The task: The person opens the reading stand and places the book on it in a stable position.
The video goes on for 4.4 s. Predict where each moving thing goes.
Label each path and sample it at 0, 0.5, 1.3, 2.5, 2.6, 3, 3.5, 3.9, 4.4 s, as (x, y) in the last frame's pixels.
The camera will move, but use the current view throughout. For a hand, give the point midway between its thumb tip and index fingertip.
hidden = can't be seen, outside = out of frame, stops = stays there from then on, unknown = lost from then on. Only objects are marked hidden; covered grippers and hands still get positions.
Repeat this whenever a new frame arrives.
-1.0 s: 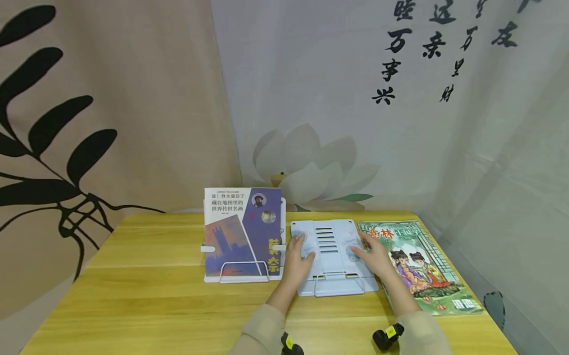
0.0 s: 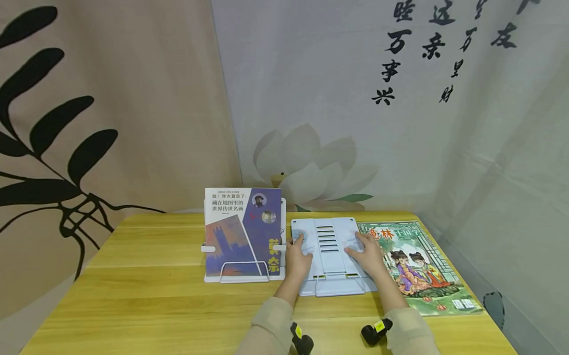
light blue reading stand: (330, 254) (331, 253) (337, 250) (341, 250) (341, 250) (345, 253) (348, 256) (353, 261) (354, 261)
left hand: (301, 243) (302, 242) (300, 235) (309, 245) (310, 245) (328, 255) (348, 266) (340, 270) (322, 273)
right hand: (346, 239) (349, 237) (355, 231) (353, 214) (351, 213) (348, 206) stops

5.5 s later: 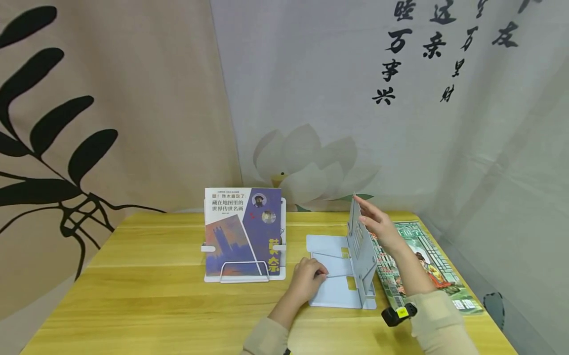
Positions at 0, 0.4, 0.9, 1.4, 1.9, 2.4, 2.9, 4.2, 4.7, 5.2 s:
light blue reading stand: (355, 259) (354, 259) (349, 260) (346, 260) (346, 261) (347, 259) (349, 260) (336, 265) (338, 263) (335, 259)
left hand: (321, 275) (320, 273) (319, 272) (320, 273) (319, 271) (330, 258) (343, 260) (305, 247) (303, 239) (301, 226)
right hand: (352, 207) (350, 207) (332, 210) (321, 213) (325, 209) (324, 206) (322, 208) (337, 216) (346, 219) (353, 222)

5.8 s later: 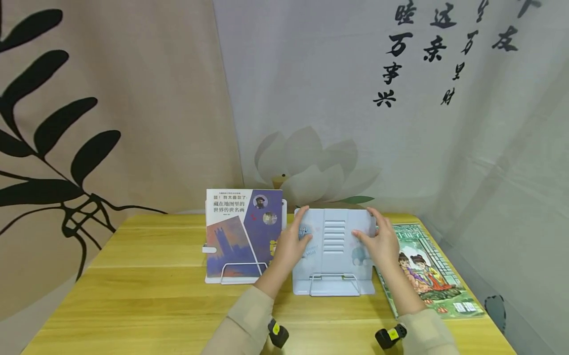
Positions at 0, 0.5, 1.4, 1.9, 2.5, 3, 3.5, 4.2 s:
left hand: (305, 220) (304, 212) (307, 225) (339, 255) (374, 284) (383, 280) (387, 284) (391, 293)
right hand: (355, 219) (353, 211) (360, 225) (389, 244) (425, 262) (436, 267) (435, 267) (437, 275)

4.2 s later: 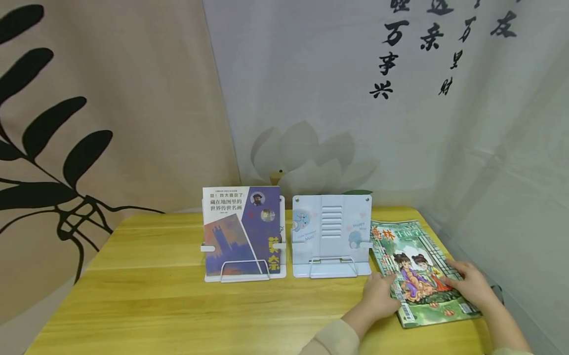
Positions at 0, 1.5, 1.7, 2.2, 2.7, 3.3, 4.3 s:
green illustrated magazine: (419, 271) (433, 266) (429, 263) (422, 251) (399, 231) (371, 207) (347, 182)
left hand: (391, 287) (386, 281) (381, 272) (366, 245) (345, 221) (320, 193) (301, 172)
right hand: (437, 267) (466, 261) (466, 260) (462, 247) (440, 222) (409, 191) (382, 168)

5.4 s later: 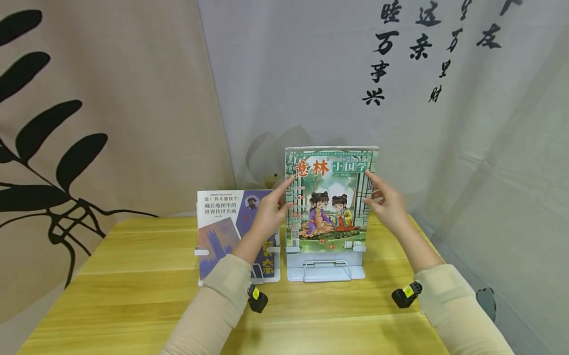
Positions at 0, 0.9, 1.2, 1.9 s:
green illustrated magazine: (329, 201) (327, 217) (326, 219) hidden
left hand: (288, 190) (286, 204) (286, 205) unknown
right hand: (359, 186) (355, 200) (355, 201) unknown

